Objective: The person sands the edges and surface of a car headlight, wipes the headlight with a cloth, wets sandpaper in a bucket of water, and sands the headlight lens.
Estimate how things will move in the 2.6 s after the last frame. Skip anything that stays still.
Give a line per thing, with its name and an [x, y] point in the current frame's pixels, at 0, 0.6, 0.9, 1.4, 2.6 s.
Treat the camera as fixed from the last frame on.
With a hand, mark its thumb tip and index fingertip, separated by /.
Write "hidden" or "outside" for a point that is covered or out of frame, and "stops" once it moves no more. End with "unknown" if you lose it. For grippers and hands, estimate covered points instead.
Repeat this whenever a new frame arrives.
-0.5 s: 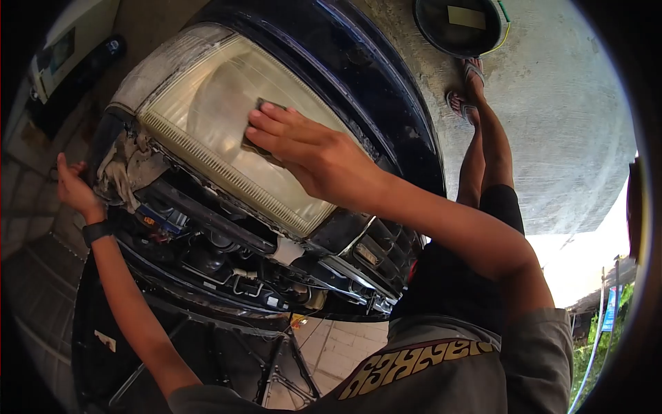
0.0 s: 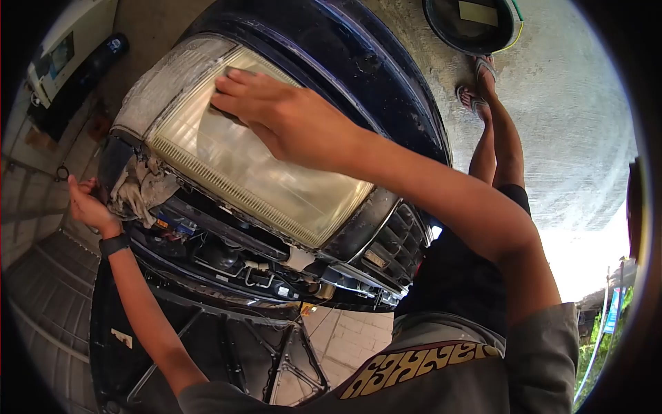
small dark sandpaper piece: [234, 95] [320, 165] [237, 88] [308, 151] [261, 117]
left hand: [70, 180]/[86, 191] [72, 181]/[86, 189] [67, 186]/[85, 191] [66, 188]/[83, 193] [83, 178]/[69, 165]
right hand: [252, 122]/[221, 99] [329, 210]/[307, 170] [235, 147]/[223, 81] [311, 216]/[297, 158] [267, 157]/[257, 98]

